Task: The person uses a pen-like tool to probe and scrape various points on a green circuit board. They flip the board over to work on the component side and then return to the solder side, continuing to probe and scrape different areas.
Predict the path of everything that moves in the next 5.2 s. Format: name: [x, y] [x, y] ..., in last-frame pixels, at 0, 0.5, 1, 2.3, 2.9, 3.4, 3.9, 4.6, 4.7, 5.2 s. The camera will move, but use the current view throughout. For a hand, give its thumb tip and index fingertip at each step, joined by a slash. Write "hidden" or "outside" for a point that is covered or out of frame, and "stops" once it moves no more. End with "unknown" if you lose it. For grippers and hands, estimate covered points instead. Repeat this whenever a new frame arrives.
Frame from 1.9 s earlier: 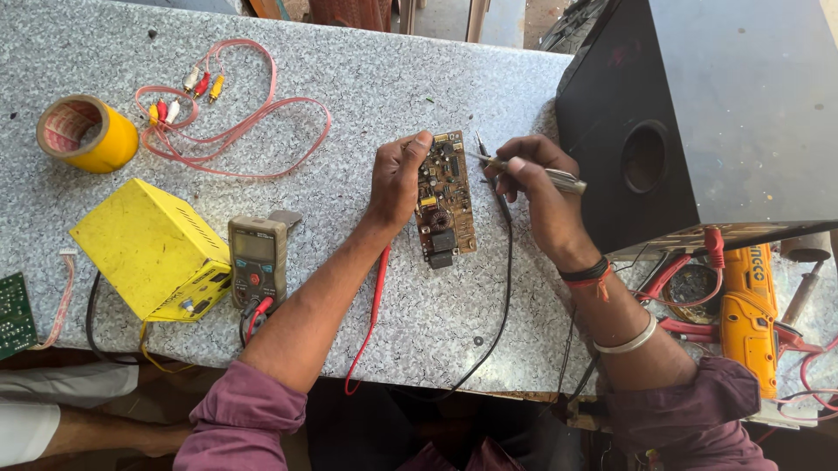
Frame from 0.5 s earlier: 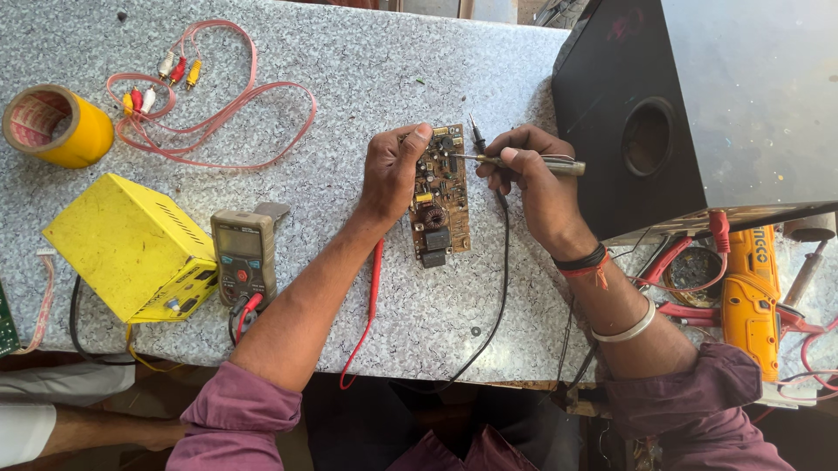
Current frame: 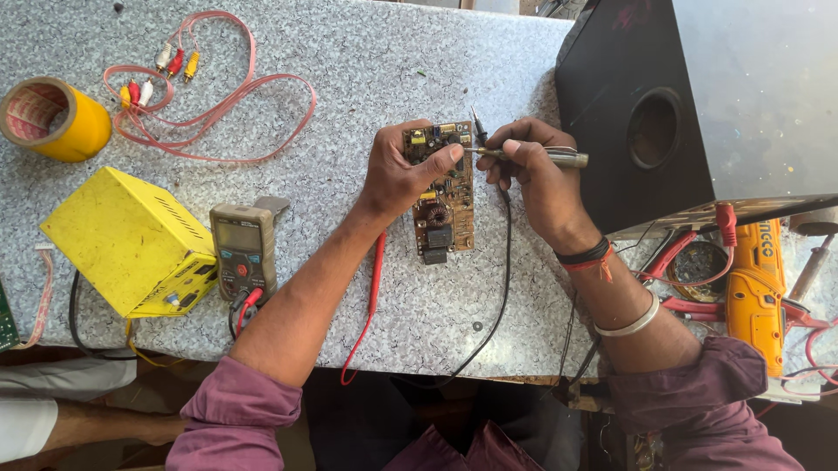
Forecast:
green and brown circuit board: [441, 191] [441, 190] [439, 187] [439, 181] [438, 184] [439, 182] [438, 182] [444, 176] [444, 170] [455, 201]
pen-like tester screwdriver: [529, 154] [526, 153] [547, 156] [499, 166] [497, 172] [502, 166] [496, 172] [513, 152] [516, 144] [516, 143]
left hand: [456, 151]/[440, 166] [450, 151]/[439, 165] [429, 123]/[419, 164] [400, 115]/[403, 162] [406, 114]/[407, 160] [401, 111]/[404, 158] [400, 111]/[401, 160] [424, 114]/[431, 106] [429, 118]/[432, 107] [445, 145]/[449, 122]
right hand: [514, 146]/[495, 145] [513, 144]/[495, 144] [534, 144]/[523, 153] [463, 162]/[465, 135] [456, 175]/[454, 160] [463, 170]/[459, 158] [461, 179]/[460, 159] [487, 152]/[479, 131] [493, 135]/[488, 117] [490, 136]/[486, 116]

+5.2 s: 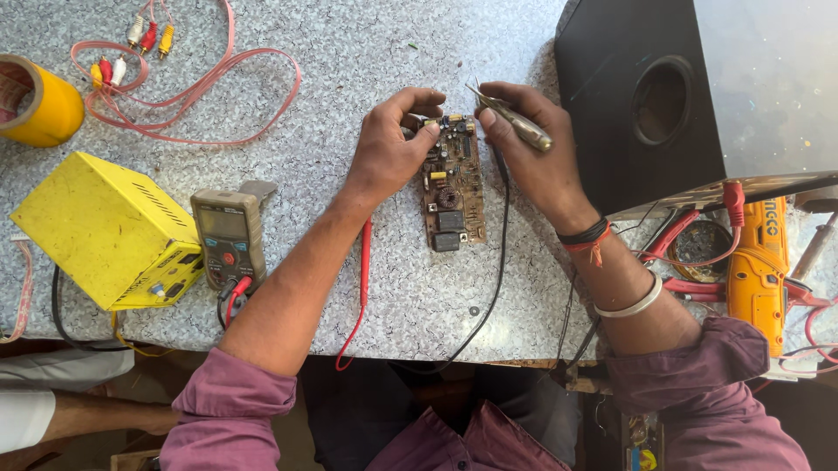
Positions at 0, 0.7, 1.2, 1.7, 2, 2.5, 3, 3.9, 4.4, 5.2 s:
green and brown circuit board: [450, 182] [430, 177] [425, 163] [431, 148] [430, 153] [435, 143] [448, 161] [435, 212] [428, 219] [447, 201]
pen-like tester screwdriver: [513, 120] [453, 186] [450, 183] [463, 152] [462, 158] [482, 144] [496, 136] [521, 134] [522, 144] [508, 171]
left hand: [439, 124]/[443, 100] [404, 116]/[408, 113] [397, 110]/[401, 107] [399, 107]/[403, 105] [406, 113]/[410, 116] [413, 102]/[414, 103] [432, 105]/[428, 113] [446, 144]/[447, 144] [446, 147]/[445, 154] [456, 137]/[450, 136]
right hand: [486, 113]/[481, 92] [430, 226]/[416, 169] [436, 232]/[420, 167] [442, 192]/[443, 130] [440, 201]/[442, 140] [453, 183]/[464, 132] [472, 142]/[470, 125] [484, 134]/[475, 126] [486, 150]/[473, 150] [474, 194]/[463, 190]

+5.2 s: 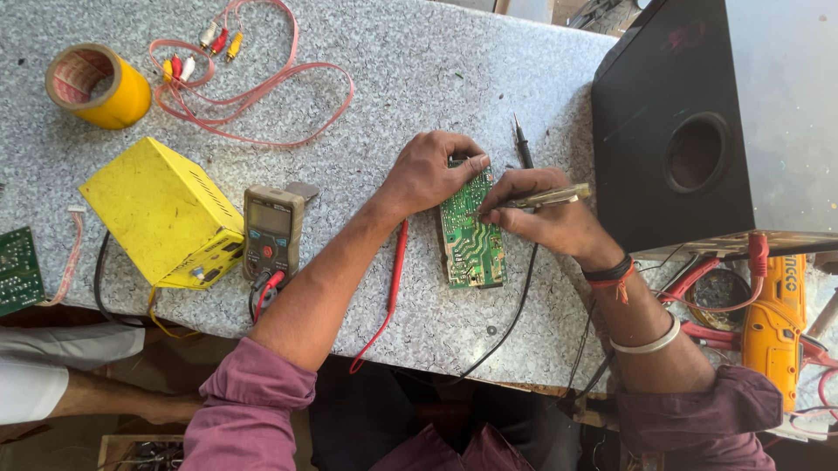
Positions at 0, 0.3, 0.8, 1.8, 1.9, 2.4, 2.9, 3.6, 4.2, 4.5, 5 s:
green and brown circuit board: [470, 222] [469, 218] [469, 218] [469, 218] [469, 218] [469, 218] [456, 214] [447, 222] [460, 169] [458, 155] [447, 170]
pen-like tester screwdriver: [534, 200] [528, 204] [514, 217] [506, 217] [503, 219] [506, 217] [517, 188] [508, 178] [540, 155] [535, 151] [552, 171]
left hand: [486, 163]/[480, 161] [474, 145]/[473, 144] [480, 150]/[471, 150] [488, 164]/[475, 157] [486, 163]/[475, 156] [487, 163]/[474, 157] [467, 147]/[457, 139] [453, 131]/[465, 134] [461, 140]/[462, 118] [446, 131]/[448, 113] [442, 138]/[448, 134]
right hand: [499, 218]/[488, 213] [493, 225]/[483, 216] [481, 232]/[467, 225] [474, 220]/[460, 219] [471, 219]/[460, 219] [477, 216]/[462, 220] [486, 175]/[470, 170] [470, 174]/[477, 164] [512, 145]/[511, 134] [516, 137]/[524, 112] [529, 146]/[533, 104]

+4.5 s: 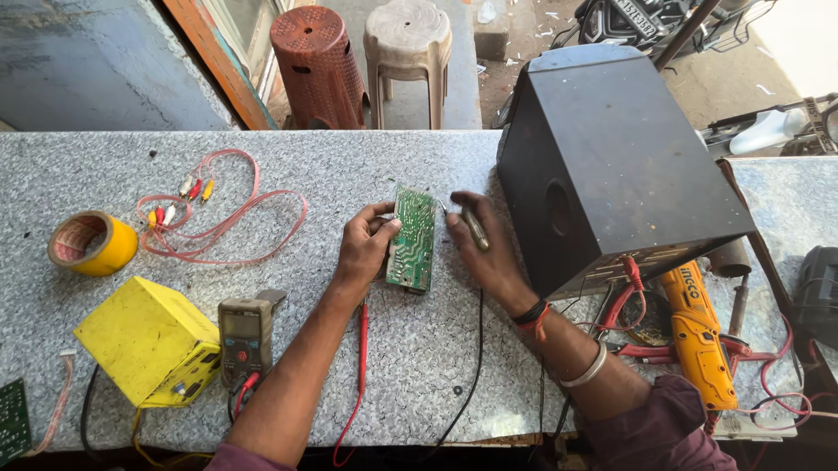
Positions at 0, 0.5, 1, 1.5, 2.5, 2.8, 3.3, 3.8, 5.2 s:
green and brown circuit board: [412, 239] [405, 254] [438, 255] [473, 241] [419, 237] [420, 247] [415, 245] [409, 253] [406, 268]
pen-like tester screwdriver: [471, 224] [485, 238] [483, 223] [496, 212] [470, 252] [477, 263] [508, 208] [487, 205] [460, 258]
left hand: [397, 222]/[397, 207] [395, 228]/[401, 223] [451, 212]/[451, 208] [435, 197]/[442, 194] [370, 194]/[411, 212] [405, 213]/[431, 229] [418, 235]/[410, 195] [405, 240]/[399, 213] [429, 244]/[427, 213]
right hand: [452, 216]/[456, 194] [459, 222]/[456, 189] [459, 227]/[461, 202] [475, 220]/[479, 201] [449, 236]/[444, 220] [451, 241]/[448, 232] [478, 204]/[487, 168] [473, 207]/[477, 194] [443, 260]/[437, 254]

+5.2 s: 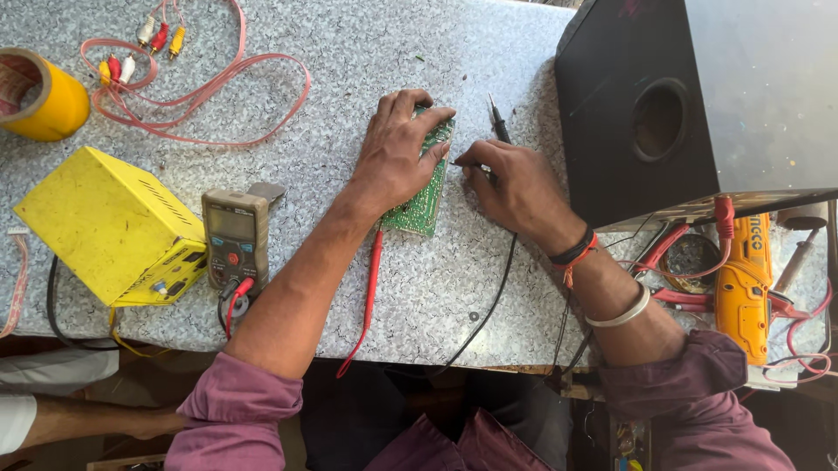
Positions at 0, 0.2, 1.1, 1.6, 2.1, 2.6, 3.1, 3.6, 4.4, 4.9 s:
pen-like tester screwdriver: [487, 171] [481, 173] [471, 172] [462, 177] [466, 174] [483, 173] [481, 181] [480, 178] [472, 185] [480, 183]
left hand: [449, 150]/[451, 111] [451, 148]/[452, 111] [443, 146]/[446, 116] [444, 154]/[434, 117] [444, 149]/[435, 113] [450, 134]/[428, 125] [454, 133]/[433, 126] [452, 136]/[435, 128] stops
right hand: [467, 171]/[460, 162] [466, 171]/[457, 162] [460, 178]/[454, 174] [449, 173]/[439, 164] [455, 176]/[443, 165] [457, 176]/[450, 166] [463, 179]/[451, 174] [462, 175]/[451, 170] [459, 174]/[451, 174] [459, 183]/[446, 171]

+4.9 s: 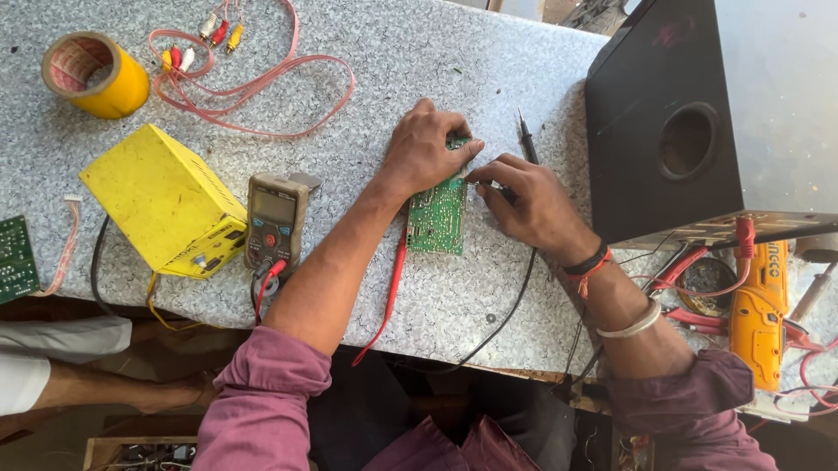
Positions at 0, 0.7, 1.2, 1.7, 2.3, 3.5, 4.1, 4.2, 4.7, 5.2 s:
green and brown circuit board: [437, 195] [437, 204] [437, 207] [437, 207] [439, 205] [436, 207] [436, 206] [434, 206] [393, 206] [397, 213]
pen-like tester screwdriver: [503, 192] [522, 167] [498, 183] [489, 201] [486, 200] [486, 202] [486, 202] [482, 204] hidden hidden
left hand: [481, 148]/[463, 142] [476, 154]/[455, 149] [474, 154]/[453, 150] [474, 155]/[452, 153] [475, 152]/[454, 149] [470, 153]/[450, 150] [471, 152]/[450, 149] [471, 150]/[450, 147] [435, 147]/[418, 141] [440, 148]/[423, 144]
right hand: [482, 191]/[471, 179] [499, 159]/[491, 146] [478, 182]/[472, 169] [476, 199]/[464, 190] [475, 199]/[464, 190] [471, 198]/[463, 188] [469, 199]/[461, 190] [469, 200]/[458, 190] [431, 200]/[428, 184] [436, 212]/[428, 187]

